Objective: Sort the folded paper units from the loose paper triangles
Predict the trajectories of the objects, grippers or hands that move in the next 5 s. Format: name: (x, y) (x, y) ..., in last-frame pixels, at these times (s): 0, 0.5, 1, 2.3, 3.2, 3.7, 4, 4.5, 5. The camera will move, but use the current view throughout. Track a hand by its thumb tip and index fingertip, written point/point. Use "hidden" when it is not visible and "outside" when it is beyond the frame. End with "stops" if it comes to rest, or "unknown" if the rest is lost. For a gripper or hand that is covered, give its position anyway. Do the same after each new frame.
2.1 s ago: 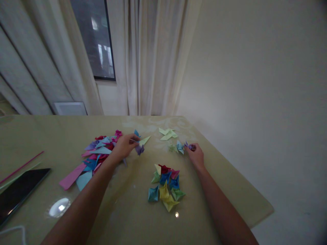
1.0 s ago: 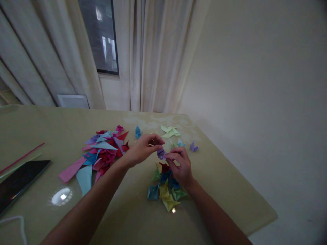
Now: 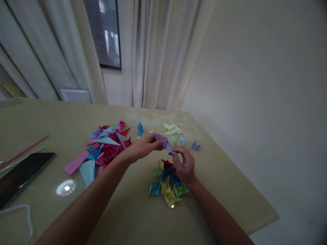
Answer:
lavender folded paper unit: (167, 144) (168, 146) (170, 155) (174, 167) (171, 141) (168, 151) (170, 145) stops
red folded paper unit: hidden hidden hidden hidden hidden hidden hidden (131, 141) (155, 142)
left hand: (168, 143)/(167, 146) (171, 146)/(168, 146) (171, 153)/(168, 147) (176, 165)/(181, 151) (167, 143)/(165, 127) (167, 147)/(167, 147) (137, 141)/(139, 138) (128, 145)/(132, 143) (152, 144)/(152, 144)
right hand: (175, 153)/(171, 151) (170, 151)/(173, 150) (171, 154)/(175, 150) (171, 159)/(178, 150) (175, 147)/(178, 146) (175, 146)/(177, 143) (176, 143)/(175, 142) (177, 143)/(176, 140) (168, 150)/(167, 142)

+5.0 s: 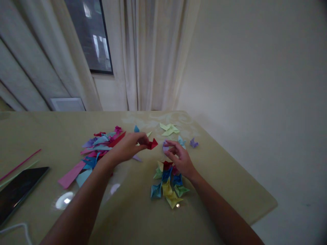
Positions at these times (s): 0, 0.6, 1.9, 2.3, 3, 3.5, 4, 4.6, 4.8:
red folded paper unit: (152, 144) (157, 168) stops
purple paper triangle: (136, 158) (132, 156) (170, 150) (186, 138) (190, 138) (187, 138) (165, 219) (165, 234) (165, 234)
light green paper triangle: (149, 135) (149, 135) (149, 135) (149, 135) (149, 135) (149, 152) (138, 166) (167, 214) (173, 207)
bunch of multicolored folded paper units: (169, 184) (169, 184) (169, 184) (169, 184) (173, 168) stops
left hand: (149, 146)/(149, 147) (122, 156)/(129, 151) (167, 149)/(166, 150) (164, 160)/(164, 160) (160, 168)/(159, 156) (144, 158)/(142, 152) (135, 169)/(136, 171) (161, 204)/(158, 194) (159, 198)/(157, 171)
right hand: (166, 151)/(165, 144) (165, 156)/(162, 151) (173, 149)/(170, 147) (195, 134)/(193, 141) (197, 135)/(196, 134) (197, 145)/(198, 145) (181, 213)/(180, 215) (172, 211)/(166, 200) (182, 207)/(176, 204)

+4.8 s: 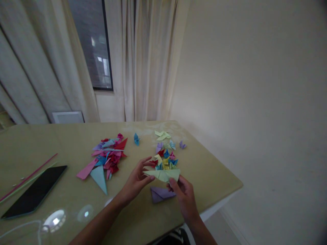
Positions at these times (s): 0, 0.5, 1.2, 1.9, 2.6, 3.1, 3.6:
light green paper triangle: (163, 175) (173, 177) (159, 193) (165, 192) stops
blue folded paper unit: (136, 139) (136, 139) (136, 139) (136, 139) (136, 139) (139, 136) (154, 145)
left hand: (155, 174)/(154, 161) (165, 193)/(163, 189) (151, 192)/(158, 192) (149, 194)/(160, 196) (139, 145)/(139, 142) (142, 143)/(143, 142) (127, 143)/(128, 142)
right hand: (170, 179)/(167, 182) (169, 182)/(168, 187) (172, 194)/(165, 192) (174, 197)/(168, 193) (176, 192)/(172, 190) stops

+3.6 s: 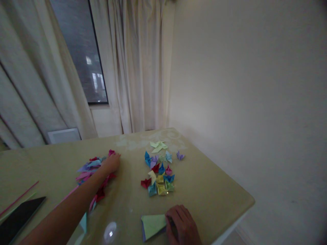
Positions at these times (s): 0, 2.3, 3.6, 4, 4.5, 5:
red paper triangle: hidden (154, 222) (144, 235) stops
light blue paper triangle: (83, 223) hidden (153, 215) (153, 220) stops
blue paper crane: (85, 186) (85, 186) (85, 186) (124, 181) (134, 189) (159, 176)
left hand: (118, 159)/(120, 158) (86, 197)/(86, 195) (144, 215)/(138, 221) (125, 188)/(124, 184) (133, 195)/(132, 183) (117, 184)/(118, 175)
right hand: (171, 219)/(167, 219) (173, 209)/(171, 210) (171, 209)/(168, 205) (171, 212)/(166, 210) (168, 204)/(164, 202) (159, 173)/(158, 173)

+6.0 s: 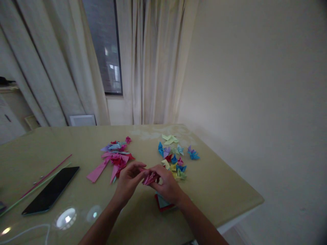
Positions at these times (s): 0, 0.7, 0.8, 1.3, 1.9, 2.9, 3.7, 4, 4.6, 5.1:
pink paper crane: (150, 178) (171, 162) (173, 161) (183, 153) stops
red folded paper unit: hidden (119, 165) (120, 166) (145, 171) (152, 163) (150, 171) stops
magenta folded paper unit: hidden hidden hidden hidden hidden (128, 165) (138, 167) (149, 166) (149, 159) (149, 159)
pink paper triangle: hidden hidden hidden hidden hidden hidden (125, 159) (125, 159) (124, 161) (152, 161)
left hand: (148, 170)/(145, 167) (124, 163)/(124, 165) (127, 162)/(126, 163) (149, 174)/(147, 168) (122, 166)/(123, 163) (130, 166)/(130, 162) (137, 168)/(139, 169) (138, 166)/(140, 162) (128, 160)/(128, 159) (145, 165)/(147, 168)
right hand: (145, 183)/(146, 174) (182, 138)/(182, 138) (177, 141)/(176, 142) (148, 170)/(147, 170) (158, 163)/(157, 163) (162, 155)/(161, 154) (150, 169)/(149, 166) (153, 164)/(152, 164) (158, 159)/(156, 158) (160, 157)/(158, 160)

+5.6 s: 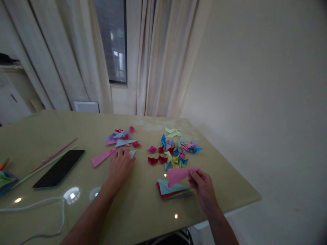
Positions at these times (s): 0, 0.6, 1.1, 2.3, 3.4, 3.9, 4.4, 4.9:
pink paper triangle: (179, 176) (170, 186) (167, 186) (168, 186) hidden hidden hidden hidden
pink paper triangle: hidden hidden (133, 148) (184, 176) (163, 185) (167, 181) stops
light blue paper triangle: (132, 154) hidden hidden (144, 157) (142, 157) (148, 154) (170, 168) (188, 186)
magenta paper crane: (121, 150) (121, 150) (121, 150) (121, 150) (121, 150) (121, 150) (123, 152) (147, 155)
left hand: (133, 157)/(131, 153) (128, 155)/(127, 157) (131, 150)/(130, 154) (142, 156)/(141, 155) (139, 161)/(138, 158) (147, 156)/(146, 157) (126, 152)/(124, 147) (147, 158)/(144, 148)
right hand: (188, 169)/(188, 176) (183, 181)/(185, 194) (173, 186)/(172, 182) (182, 164)/(185, 169) (162, 186)/(159, 176) (162, 161)/(162, 154) (176, 176)/(171, 169) (157, 169)/(157, 160)

